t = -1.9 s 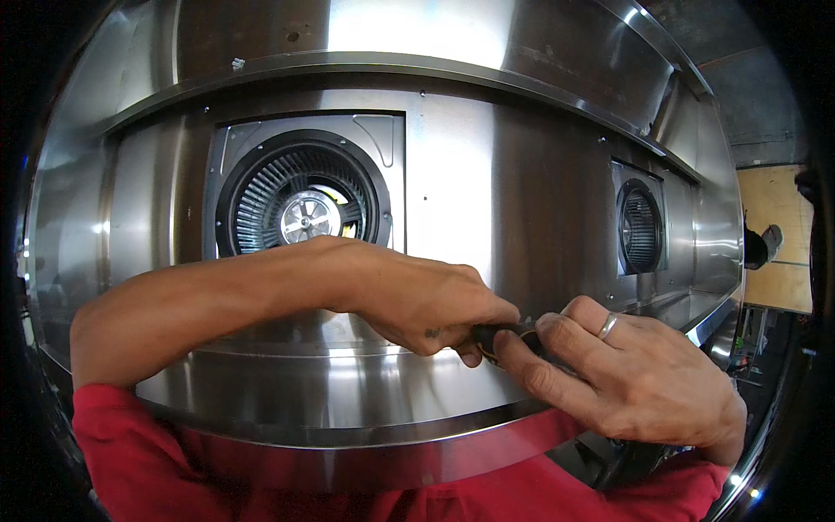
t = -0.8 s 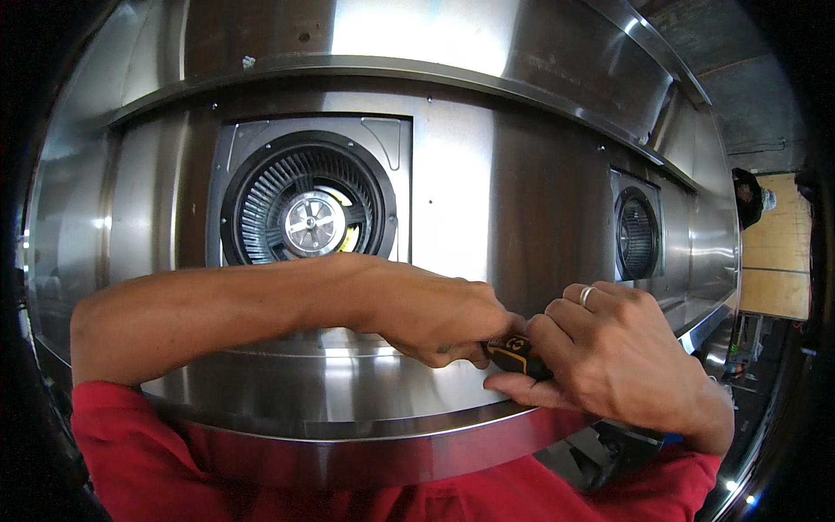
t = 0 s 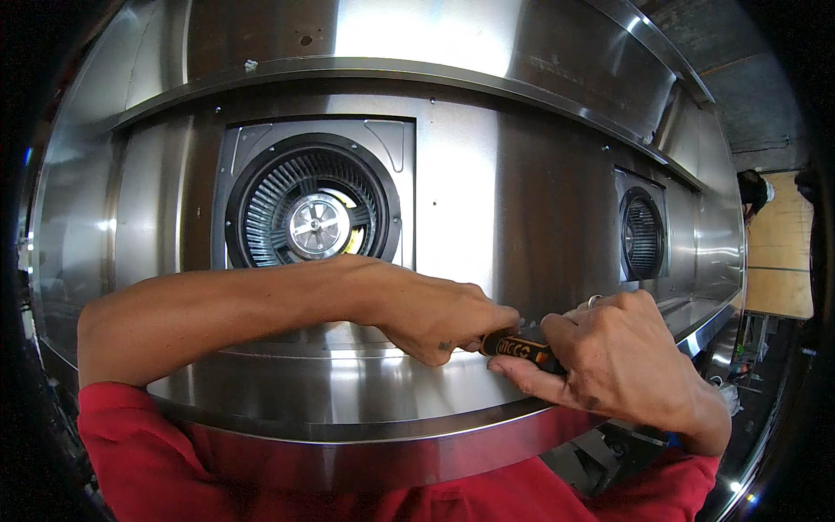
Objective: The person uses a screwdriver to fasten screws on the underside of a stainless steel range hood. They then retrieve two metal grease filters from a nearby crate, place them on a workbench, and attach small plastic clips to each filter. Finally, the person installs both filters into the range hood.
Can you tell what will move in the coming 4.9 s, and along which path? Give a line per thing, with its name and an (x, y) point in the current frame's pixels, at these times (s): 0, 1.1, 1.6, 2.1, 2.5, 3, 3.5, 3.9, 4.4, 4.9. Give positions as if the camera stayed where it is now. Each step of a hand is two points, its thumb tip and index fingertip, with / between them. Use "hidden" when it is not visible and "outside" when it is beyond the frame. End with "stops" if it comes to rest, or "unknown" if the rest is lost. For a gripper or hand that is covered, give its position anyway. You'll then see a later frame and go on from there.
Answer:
black and yellow screwdriver: (511, 346) (502, 347) (508, 353) (296, 274) (131, 310) (134, 314) (141, 314) (144, 337) hidden hidden
left hand: (456, 353)/(485, 343) (477, 371)/(479, 354) (478, 365)/(487, 354) (269, 312)/(280, 288) (148, 328)/(158, 313) (157, 322)/(163, 318) (164, 322)/(168, 318) (158, 343)/(170, 332) (118, 354)/(142, 311) (112, 385)/(147, 322)
right hand: (514, 373)/(572, 348) (556, 396)/(503, 348) (515, 386)/(556, 354) (280, 370)/(303, 202) (109, 344)/(99, 289) (104, 335)/(96, 285) (104, 333)/(104, 283) (132, 358)/(109, 333) (85, 333)/(79, 308) (90, 345)/(83, 319)

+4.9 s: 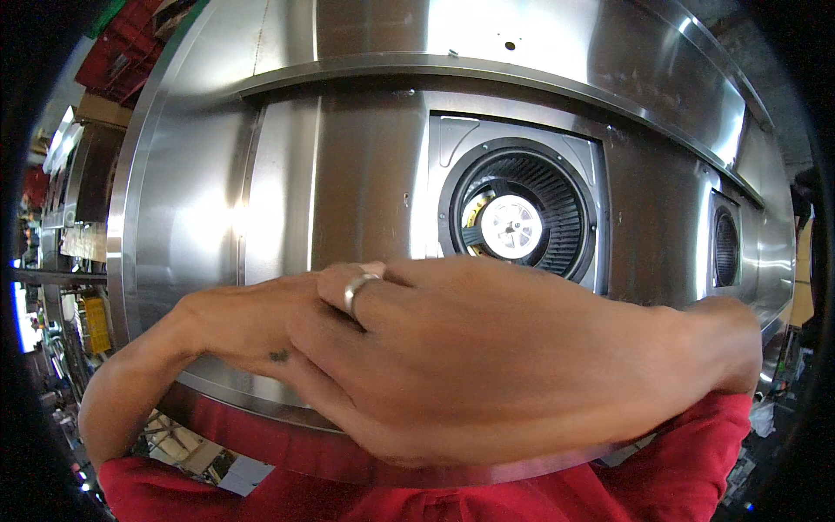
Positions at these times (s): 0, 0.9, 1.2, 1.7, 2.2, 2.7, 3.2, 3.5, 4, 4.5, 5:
black and yellow screwdriver: hidden hidden hidden hidden hidden hidden hidden hidden (384, 323) (419, 332) (437, 338)
left hand: (313, 410)/(391, 324) (338, 387)/(391, 335) (363, 378)/(418, 322) (335, 376)/(385, 325) (319, 368)/(367, 313) (354, 371)/(404, 304) (330, 371)/(392, 301) (322, 344)/(376, 304) (166, 356)/(165, 338) (160, 355)/(174, 361) (163, 369)/(176, 363)
right hand: (400, 374)/(361, 334) (357, 416)/(339, 384) (395, 378)/(394, 343) (406, 376)/(379, 328) (410, 381)/(365, 348) (388, 367)/(377, 342) (396, 379)/(385, 345) (402, 359)/(366, 328) (418, 361)/(411, 324) (451, 347)/(414, 316) (454, 366)/(417, 343)

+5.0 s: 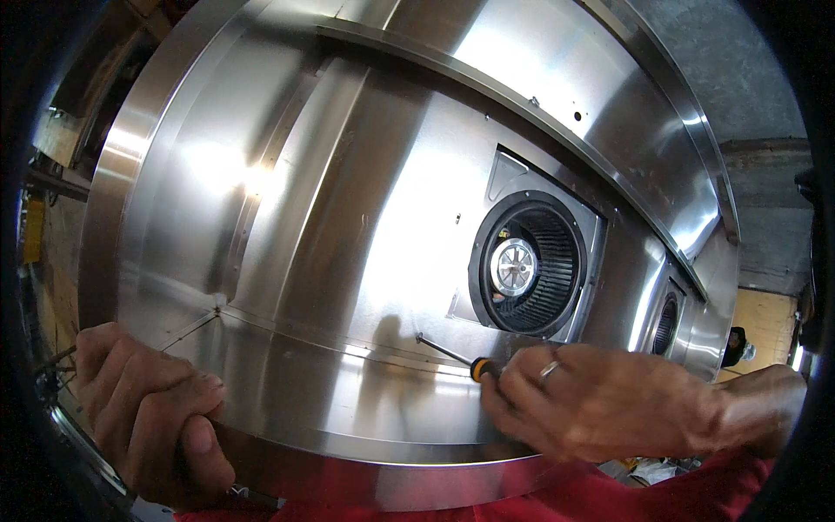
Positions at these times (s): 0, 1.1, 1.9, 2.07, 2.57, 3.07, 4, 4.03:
black and yellow screwdriver: (481, 369) (485, 372) (677, 170) (667, 160) (626, 174) (636, 184) (724, 338) (724, 351)
left hand: (203, 426)/(197, 397) (214, 422)/(194, 395) (153, 374)/(152, 334) (138, 356)/(138, 322) (149, 357)/(152, 369) (152, 366)/(162, 374) (564, 426)/(520, 421) (597, 425)/(557, 423)
right hand: (529, 401)/(498, 380) (535, 396)/(508, 374) (690, 208)/(684, 188) (672, 184)/(671, 170) (630, 189)/(631, 174) (645, 148)/(647, 130) (717, 314)/(728, 305) (719, 325)/(730, 316)

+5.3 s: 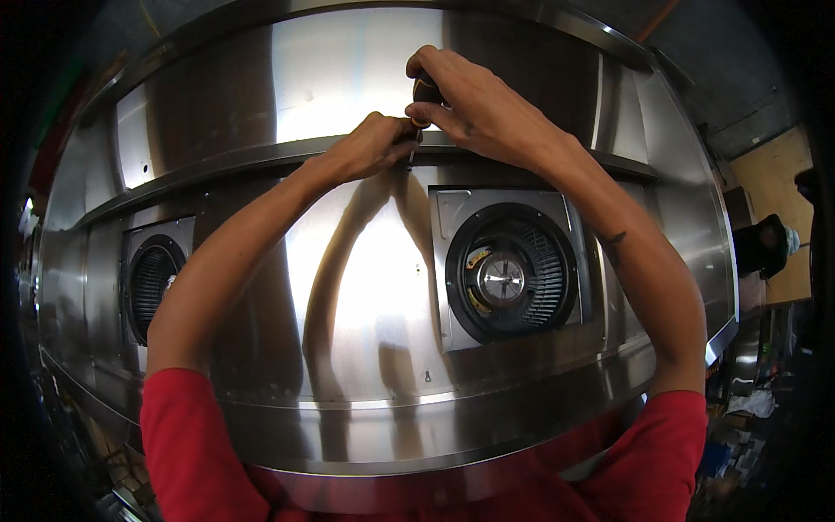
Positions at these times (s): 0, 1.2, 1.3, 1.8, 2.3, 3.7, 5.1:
left hand: (413, 148)/(409, 139) (421, 134)/(426, 134) (419, 132)/(424, 134) (430, 128)/(428, 133) (429, 129)/(426, 131) (429, 142)/(434, 142) (434, 128)/(431, 108)
right hand: (414, 111)/(421, 76) (416, 105)/(418, 77) (421, 147)/(428, 120) (409, 168)/(421, 157) (420, 160)/(425, 165) (406, 168)/(408, 176) (408, 84)/(424, 53)

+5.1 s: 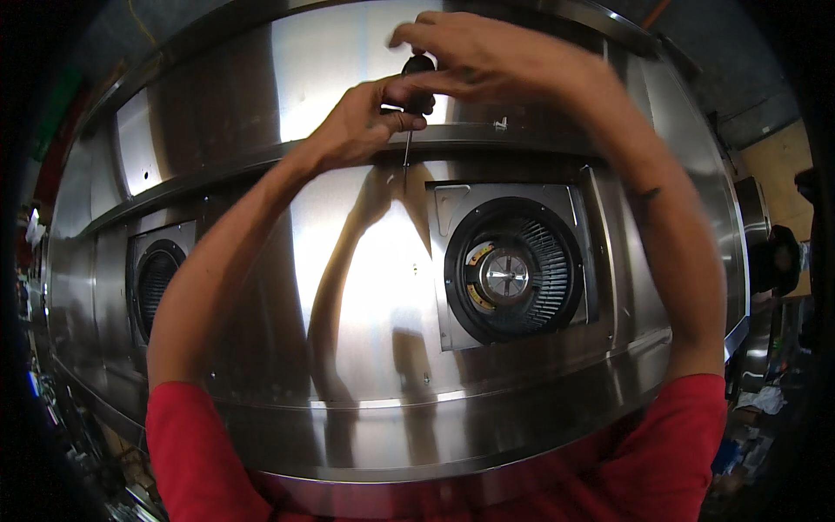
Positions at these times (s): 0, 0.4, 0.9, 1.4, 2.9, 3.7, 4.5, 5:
black and yellow screwdriver: (414, 94) (405, 90) (406, 97) (407, 91) (414, 99) (416, 112) (404, 103) (413, 110)
left hand: (425, 124)/(423, 103) (410, 117)/(408, 86) (412, 123)/(416, 93) (414, 124)/(408, 82) (418, 119)/(415, 98) (418, 127)/(417, 97) (418, 128)/(410, 104) (422, 129)/(422, 106)
right hand: (391, 81)/(409, 47) (405, 84)/(416, 54) (398, 90)/(411, 59) (408, 87)/(421, 67) (396, 74)/(432, 57) (404, 88)/(431, 68) (400, 89)/(420, 65) (407, 89)/(435, 67)

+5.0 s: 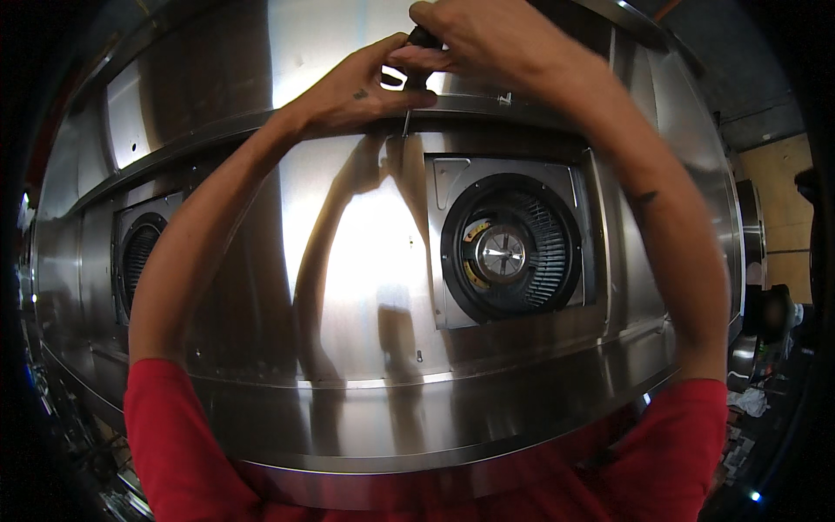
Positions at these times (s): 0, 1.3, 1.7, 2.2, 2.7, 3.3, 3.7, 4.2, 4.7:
black and yellow screwdriver: (417, 76) (409, 72) (413, 74) (418, 76) (420, 68) (406, 84) (413, 91) (569, 82) (650, 118)
left hand: (426, 95)/(426, 73) (435, 91)/(427, 82) (437, 89)/(429, 80) (439, 89)/(433, 88) (444, 92)/(440, 71) (431, 88)/(413, 78) (424, 89)/(415, 80) (565, 109)/(554, 78) (635, 129)/(640, 106)
right hand: (413, 52)/(444, 32) (397, 51)/(432, 35) (401, 41)/(457, 43) (412, 49)/(453, 37) (427, 55)/(453, 29) (388, 47)/(423, 42) (390, 48)/(434, 43) (580, 45)/(591, 52) (667, 106)/(670, 99)

